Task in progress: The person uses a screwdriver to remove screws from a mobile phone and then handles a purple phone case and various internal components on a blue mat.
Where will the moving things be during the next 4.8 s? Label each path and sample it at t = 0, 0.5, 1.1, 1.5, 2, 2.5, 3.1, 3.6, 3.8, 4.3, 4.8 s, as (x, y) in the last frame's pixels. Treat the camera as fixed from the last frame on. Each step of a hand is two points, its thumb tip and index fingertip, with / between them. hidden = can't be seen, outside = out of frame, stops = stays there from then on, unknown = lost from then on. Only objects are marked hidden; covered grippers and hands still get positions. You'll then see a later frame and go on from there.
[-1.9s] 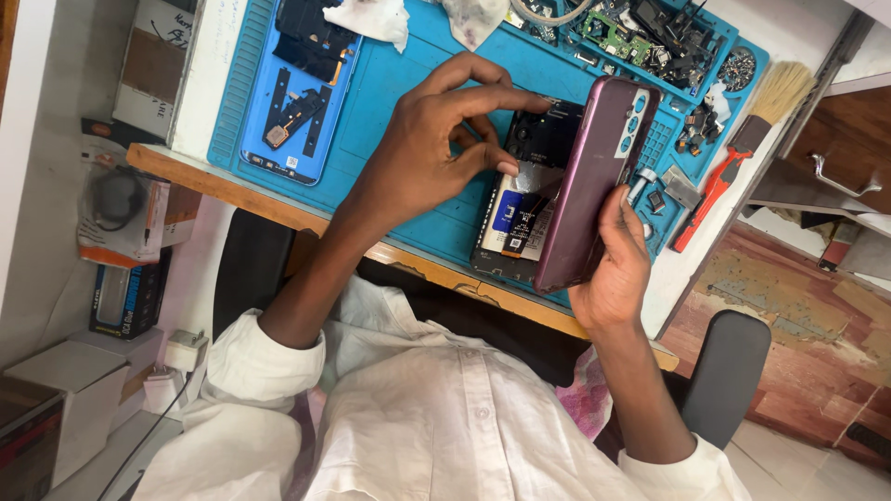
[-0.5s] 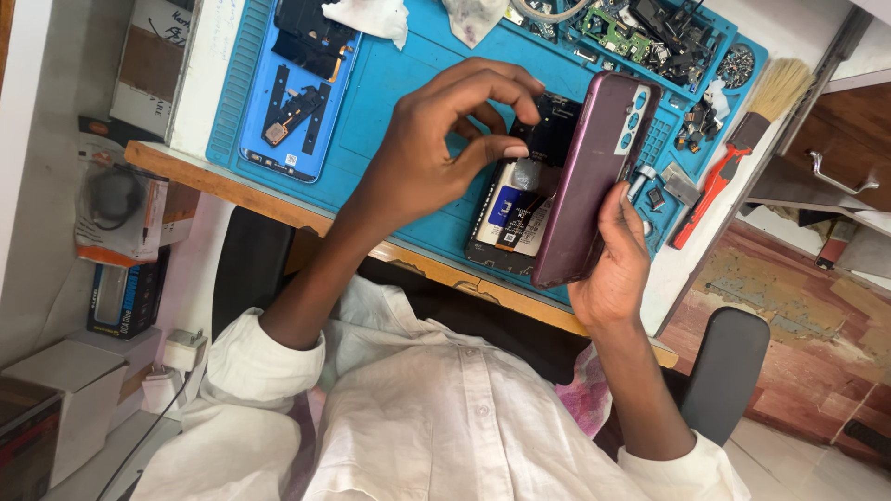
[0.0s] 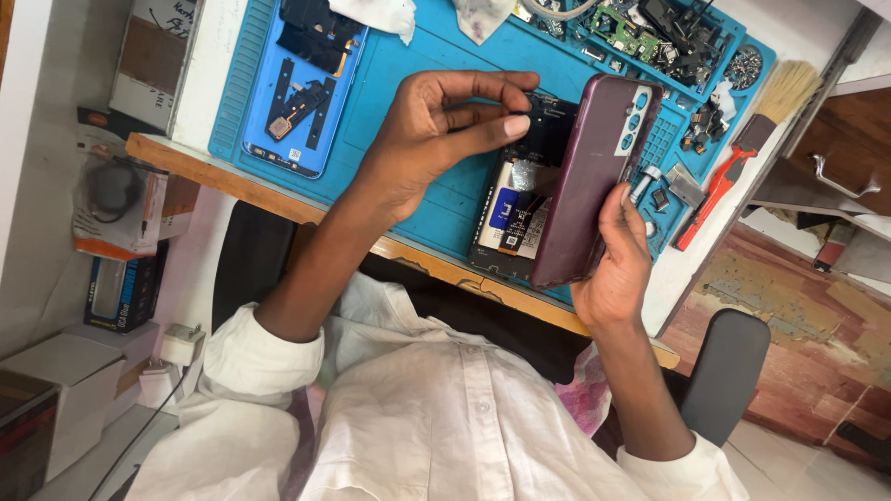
purple phone back cover: (596, 180) (589, 179) (596, 177) (597, 177) (596, 176) (596, 176) (595, 177) (626, 157) (652, 129) (628, 118) (628, 118)
left hand: (516, 132)/(519, 110) (519, 120)/(523, 88) (521, 168)/(527, 94) (507, 161)/(522, 93) (517, 171)/(533, 98) (520, 169)/(522, 101) (524, 148)/(521, 99) (512, 153)/(514, 79) (507, 153)/(514, 94) (512, 157)/(522, 98) (511, 148)/(524, 88)
right hand: (627, 192)/(596, 172) (622, 194)/(595, 175) (630, 191)/(590, 177) (630, 191)/(590, 177) (630, 191)/(592, 175) (630, 190)/(591, 176) (630, 192)/(591, 176) (654, 190)/(633, 167) (657, 167)/(650, 159) (583, 178)/(622, 123) (511, 163)/(528, 104)

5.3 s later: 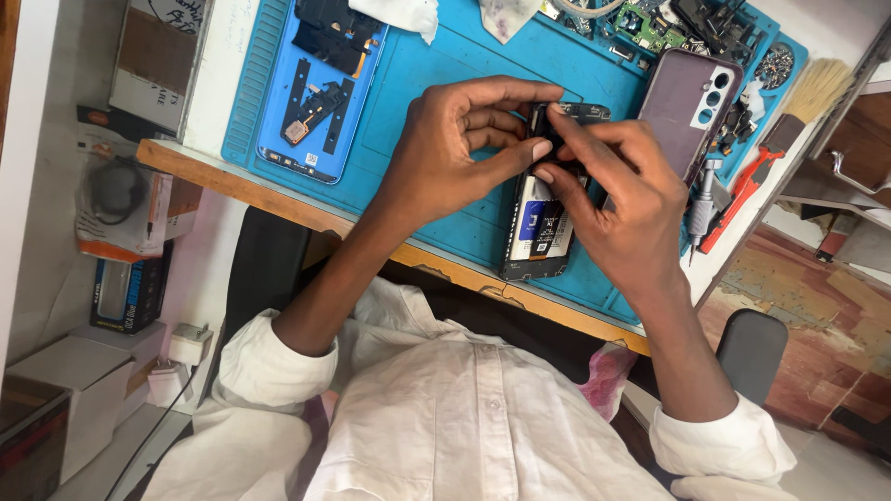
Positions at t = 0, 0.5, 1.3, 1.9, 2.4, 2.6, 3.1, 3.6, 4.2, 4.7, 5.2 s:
black phone body with exposed battery: (551, 192) (562, 193) (568, 199) (574, 197) (572, 198) (565, 192) (565, 194) (565, 194) (564, 198) (531, 154) (522, 151)
left hand: (538, 148)/(553, 92) (551, 158)/(557, 70) (563, 162)/(569, 116) (560, 172)/(541, 173) (561, 174)/(541, 175) (553, 151)/(535, 152) (544, 142)/(539, 137) (541, 144)/(535, 141) (559, 141)/(531, 150) (507, 74)/(505, 79) (517, 81)/(514, 76)
right hand: (538, 171)/(556, 112) (590, 134)/(593, 95) (577, 132)/(596, 119) (570, 146)/(602, 116) (569, 147)/(599, 119) (574, 147)/(593, 101) (564, 151)/(602, 83) (564, 149)/(602, 84) (556, 154)/(622, 76) (717, 132)/(765, 124) (726, 139)/(736, 146)

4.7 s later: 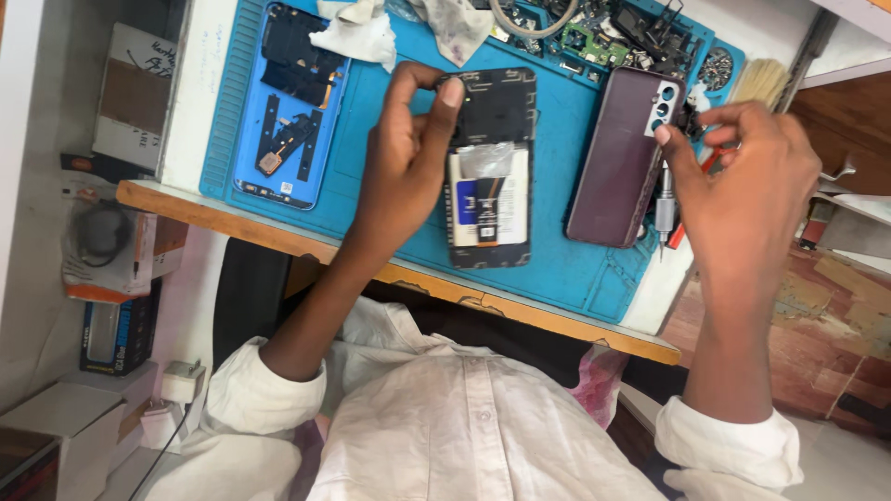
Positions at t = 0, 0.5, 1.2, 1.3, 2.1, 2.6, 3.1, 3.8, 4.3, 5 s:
black phone body with exposed battery: (490, 167) (482, 165) (450, 151) (442, 148) (465, 155) (506, 161) (484, 148) (440, 107) (467, 130) (552, 203)
purple phone back cover: (622, 157) (622, 157) (544, 181) (564, 164) (521, 153) (493, 166) (464, 158) (429, 110) (449, 143) (544, 234)
left hand: (458, 96)/(460, 100) (469, 101)/(468, 97) (410, 74)/(422, 75) (398, 76)/(408, 83) (429, 118)/(472, 27) (526, 223)/(495, 68) (488, 176)/(486, 72) (384, 111)/(392, 102) (433, 162)/(452, 122) (521, 229)/(500, 186)
right hand: (664, 133)/(706, 123) (674, 139)/(684, 144) (554, 194)/(565, 156) (569, 179)/(575, 143) (530, 205)/(587, 96) (500, 233)/(544, 127) (456, 246)/(513, 130) (522, 181)/(514, 150) (545, 184)/(556, 125) (593, 209)/(594, 195)

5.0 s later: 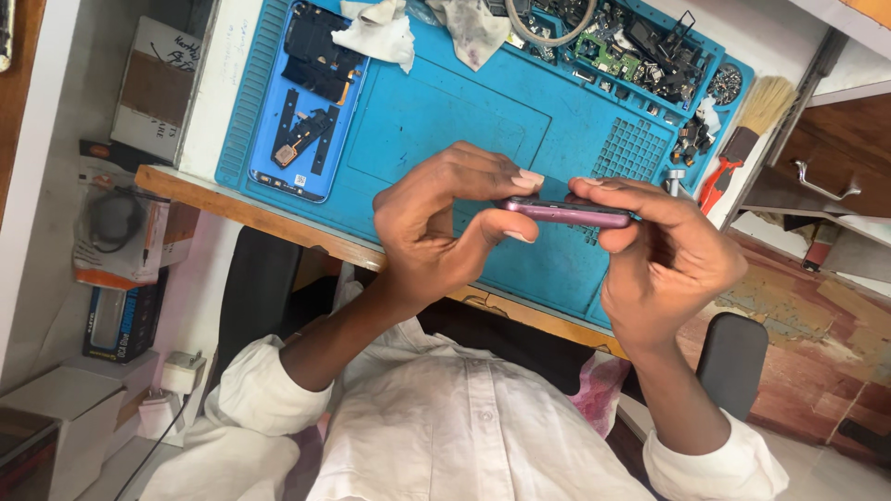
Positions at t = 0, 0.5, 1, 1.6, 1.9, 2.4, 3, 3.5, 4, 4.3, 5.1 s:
black phone body with exposed battery: (565, 203) (565, 211) (557, 235) (561, 221) (571, 224) (573, 222) (575, 220) (607, 212) (603, 190) (594, 201) (560, 204)
purple phone back cover: (567, 214) (568, 220) (568, 249) (570, 233) (587, 240) (593, 258) (589, 232) (628, 222) (606, 208) (597, 214) (563, 215)
left hand: (534, 227)/(515, 184) (537, 223)/(515, 200) (549, 245)/(529, 216) (543, 233)/(537, 201) (546, 225)/(554, 212) (545, 242)/(562, 231) (575, 236)/(595, 202) (595, 228)/(612, 186) (524, 193)/(547, 167) (551, 214)/(549, 188) (548, 211)/(543, 189)
right hand: (605, 211)/(606, 198) (604, 211)/(602, 198) (563, 241)/(576, 225) (568, 222)/(577, 200) (571, 235)/(594, 215) (573, 250)/(593, 239) (593, 233)/(597, 215) (679, 244)/(661, 224) (651, 238)/(662, 187) (635, 221)/(645, 200) (570, 206)/(567, 181)

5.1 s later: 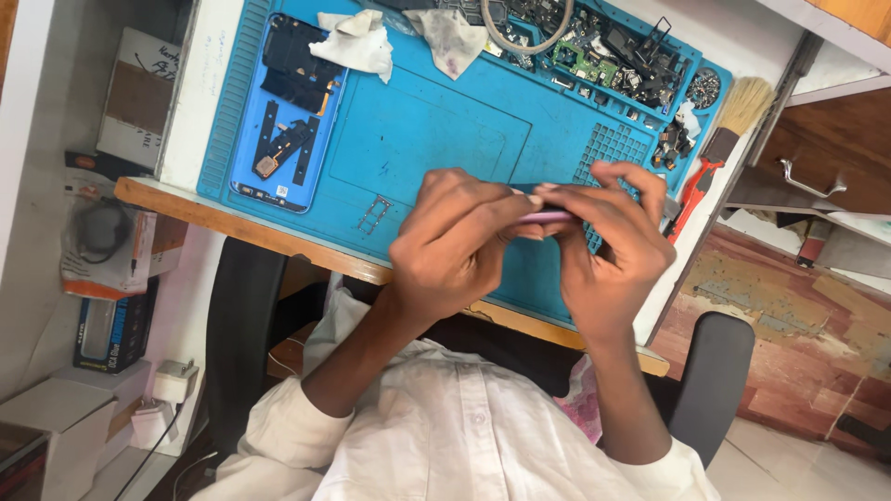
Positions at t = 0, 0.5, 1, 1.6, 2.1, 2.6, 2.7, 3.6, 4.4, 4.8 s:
black phone body with exposed battery: (540, 206) (515, 219) (516, 231) (548, 234) (589, 246) (610, 243) (608, 239) (624, 205) (618, 215) (623, 205)
purple phone back cover: (543, 217) (510, 233) (518, 241) (548, 243) (586, 257) (612, 252) (611, 247) (626, 212) (619, 224) (625, 212)
left hand: (527, 214)/(520, 192) (508, 230)/(502, 210) (561, 261)/(535, 219) (556, 257)/(547, 219) (583, 260)/(575, 228) (565, 245)/(582, 226) (553, 234)/(578, 211) (555, 200)/(573, 181) (536, 209)/(577, 186) (542, 197)/(574, 171)
right hand: (551, 208)/(547, 183) (532, 227)/(536, 193) (546, 215)/(534, 195) (608, 243)/(580, 221) (609, 292)/(615, 227) (628, 248)/(630, 247) (622, 232)/(631, 222) (628, 212)/(619, 194) (614, 217)/(608, 203) (627, 212)/(628, 197)

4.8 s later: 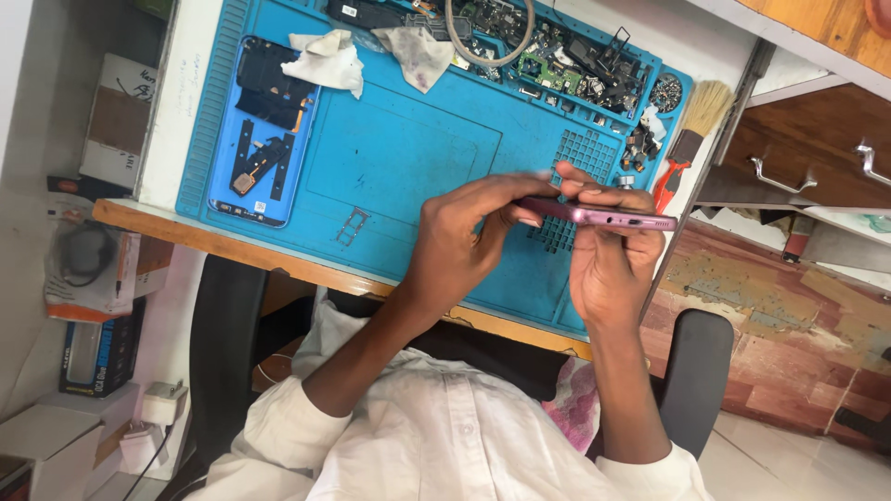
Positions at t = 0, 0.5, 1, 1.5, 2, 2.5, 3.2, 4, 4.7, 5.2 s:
black phone body with exposed battery: (592, 209) (645, 202) (531, 213) (519, 201) (503, 213) (498, 217) (524, 204) (536, 189) (555, 212) (568, 220)
purple phone back cover: (594, 216) (649, 206) (531, 223) (517, 226) (499, 231) (502, 237) (524, 211) (537, 192) (552, 215) (553, 224)
small SIM card tray: (352, 225) (352, 225) (352, 225) (352, 225) (352, 225) (352, 225) (352, 225) (352, 225) (350, 217) (382, 220)
left hand: (514, 204)/(542, 178) (538, 219)/(556, 192) (475, 213)/(493, 201) (497, 216)/(484, 197) (524, 236)/(498, 200) (520, 235)/(511, 208) (480, 207)/(502, 190) (495, 209)/(489, 179) (334, 234)/(356, 199) (378, 224)/(364, 210)
right hand: (596, 215)/(597, 201) (642, 222)/(672, 176) (572, 250)/(576, 217) (552, 254)/(574, 215) (518, 230)/(530, 194) (515, 223)/(526, 197) (573, 217)/(549, 195) (553, 208)/(555, 195) (583, 190)/(530, 170) (575, 229)/(558, 189)

